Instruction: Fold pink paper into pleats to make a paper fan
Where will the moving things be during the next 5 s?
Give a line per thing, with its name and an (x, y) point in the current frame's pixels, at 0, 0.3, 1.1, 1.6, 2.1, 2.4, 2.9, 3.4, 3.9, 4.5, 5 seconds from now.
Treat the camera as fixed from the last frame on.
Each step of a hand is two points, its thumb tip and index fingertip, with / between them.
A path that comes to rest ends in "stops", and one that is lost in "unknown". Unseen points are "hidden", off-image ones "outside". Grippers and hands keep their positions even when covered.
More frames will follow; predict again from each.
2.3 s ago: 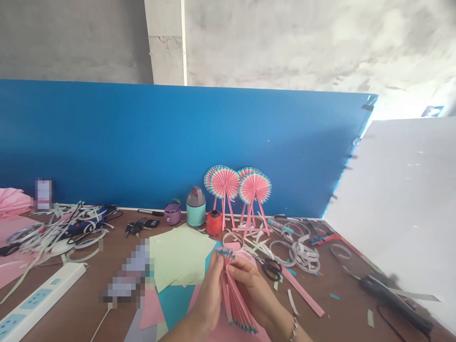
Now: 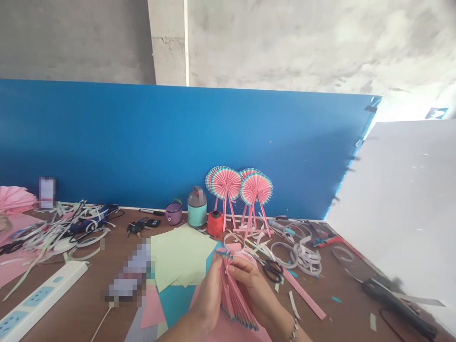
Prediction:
pleated pink paper fan with teal edges: (234, 292) (233, 292) (234, 294) (232, 291) (218, 274) (219, 273) (219, 272) (217, 270) (214, 267) (218, 252) (220, 251)
left hand: (224, 254)/(230, 243) (223, 254)/(232, 248) (230, 261)/(227, 246) (224, 254)/(226, 247) (212, 243)/(216, 241) (214, 243)/(216, 243) (212, 243)/(214, 246) (209, 243)/(208, 242) (202, 242)/(203, 241) (218, 245)/(220, 242) (224, 249)/(225, 243)
right hand: (229, 269)/(224, 261) (228, 269)/(223, 262) (228, 267)/(225, 265) (223, 273)/(229, 265) (223, 283)/(233, 293) (224, 283)/(231, 297) (225, 283)/(227, 295) (224, 279)/(234, 298) (227, 283)/(228, 293) (230, 273)/(229, 279) (232, 268)/(230, 276)

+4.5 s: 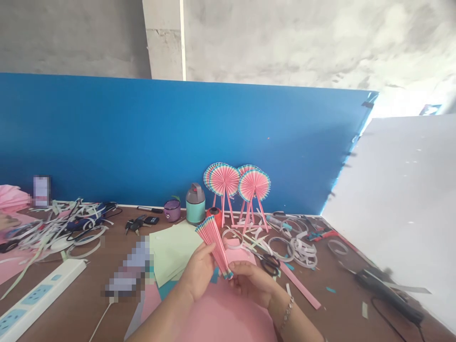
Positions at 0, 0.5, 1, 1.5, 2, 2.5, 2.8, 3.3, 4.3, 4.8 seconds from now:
pleated pink paper fan with teal edges: (217, 248) (218, 246) (220, 246) (212, 244) (215, 243) (221, 258) (220, 267) (231, 245) (216, 242) (216, 241)
left hand: (216, 240)/(219, 238) (222, 244)/(224, 238) (223, 247)/(226, 241) (217, 242)/(215, 236) (220, 243)/(219, 239) (223, 254)/(225, 262) (220, 248)/(227, 261) (226, 253)/(226, 249) (215, 242)/(214, 242) (215, 241)/(215, 242)

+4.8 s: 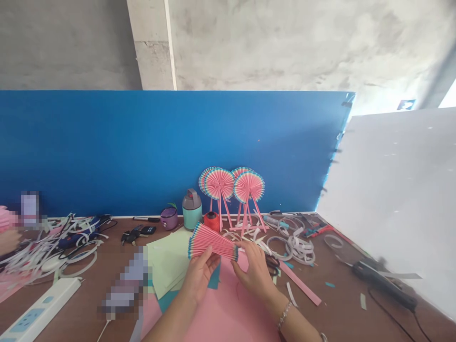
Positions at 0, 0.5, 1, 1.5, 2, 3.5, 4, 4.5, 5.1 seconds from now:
pleated pink paper fan with teal edges: (214, 245) (212, 245) (210, 252) (207, 256) (203, 265) (200, 279) (201, 278) (201, 280) (199, 283)
black-handled scissors: (271, 263) (271, 263) (271, 263) (261, 261) (255, 260) (236, 264) (237, 264) (237, 265) (234, 267)
left hand: (214, 246)/(213, 247) (214, 247)/(214, 246) (210, 244)/(210, 244) (204, 240)/(210, 241) (205, 240)/(204, 246) (220, 248)/(219, 250) (220, 251)/(220, 253) (223, 253)/(219, 256) (223, 256)/(220, 261)
right hand: (238, 259)/(234, 246) (239, 260)/(234, 257) (229, 281)/(226, 276) (266, 258)/(259, 255) (268, 267)/(260, 265) (234, 282)/(230, 260) (235, 280)/(230, 268) (237, 277)/(234, 281) (232, 279)/(233, 278)

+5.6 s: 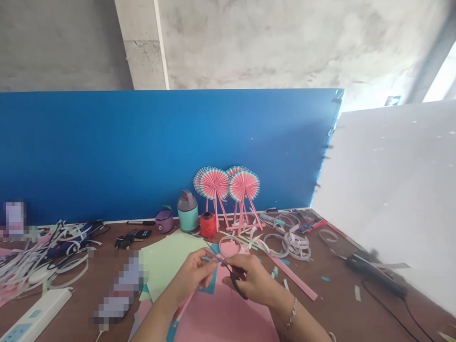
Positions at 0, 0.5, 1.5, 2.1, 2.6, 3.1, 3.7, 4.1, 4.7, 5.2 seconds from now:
pleated pink paper fan with teal edges: (195, 287) (196, 284) (207, 275) (220, 254) (217, 256) (220, 250) (220, 257) (212, 247) (214, 252) (213, 256)
black-handled scissors: (229, 269) (239, 260) (246, 265) (261, 259) stops
left hand: (220, 261)/(219, 264) (213, 252)/(214, 257) (197, 241)/(199, 240) (210, 250)/(210, 238) (219, 255)/(220, 260) (213, 250)/(209, 243) (216, 257)/(220, 260) (207, 250)/(209, 256) (212, 255)/(212, 258) (214, 252)/(210, 256)
right hand: (228, 282)/(227, 278) (232, 263)/(233, 254) (243, 250)/(240, 249) (233, 266)/(232, 263) (231, 266)/(227, 256) (239, 256)/(233, 256) (233, 260)/(227, 251) (233, 259)/(232, 243) (234, 257)/(235, 266) (232, 258)/(234, 268)

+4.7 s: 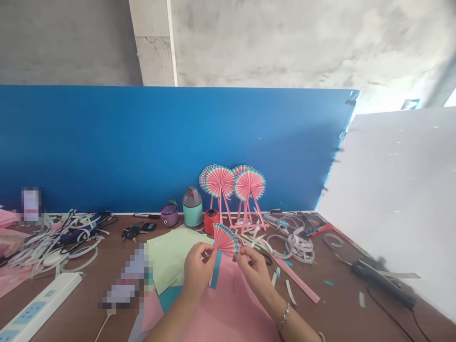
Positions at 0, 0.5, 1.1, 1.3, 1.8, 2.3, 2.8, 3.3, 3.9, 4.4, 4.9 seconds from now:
pleated pink paper fan with teal edges: (217, 248) (217, 252) (219, 253) (217, 252) (212, 249) (218, 255) (218, 256) (221, 259) (224, 262) (227, 271) (220, 262)
left hand: (215, 251)/(216, 254) (218, 249)/(213, 252) (221, 250)/(219, 252) (219, 247)/(216, 251) (214, 245)/(211, 248) (220, 253)/(220, 250) (219, 253)/(218, 254) (221, 255)/(224, 253) (223, 259)/(228, 261) (230, 265)/(233, 266) (226, 256)/(224, 260)
right hand: (237, 254)/(238, 264) (236, 256)/(237, 266) (239, 255)/(240, 264) (235, 256)/(235, 266) (229, 262)/(231, 264) (238, 248)/(242, 258) (238, 247)/(239, 254) (231, 261)/(223, 261) (231, 267)/(222, 265) (228, 267)/(222, 260) (232, 255)/(227, 254)

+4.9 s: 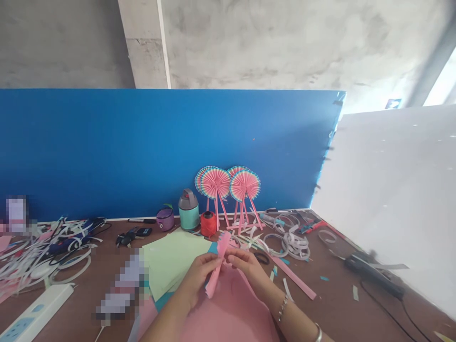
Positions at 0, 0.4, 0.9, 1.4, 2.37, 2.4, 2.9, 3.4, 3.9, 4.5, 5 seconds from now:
pleated pink paper fan with teal edges: (217, 264) (191, 245) (187, 244) (188, 244) (204, 251) (204, 252) (204, 253) (208, 256) (208, 247) (223, 263) (218, 251)
left hand: (223, 257)/(222, 262) (194, 239)/(193, 240) (190, 239)/(190, 241) (190, 240)/(190, 241) (206, 249)/(209, 248) (206, 249)/(209, 248) (207, 250)/(209, 246) (212, 253)/(213, 254) (208, 249)/(207, 249) (218, 263)/(227, 265) (215, 252)/(216, 253)
right hand: (229, 256)/(224, 256) (226, 239)/(225, 245) (214, 226)/(216, 229) (208, 168)/(208, 169) (228, 252)/(221, 247) (228, 252)/(221, 249) (227, 253)/(217, 247) (225, 252)/(218, 247) (239, 253)/(238, 263) (227, 238)/(225, 244) (231, 243)/(235, 248)

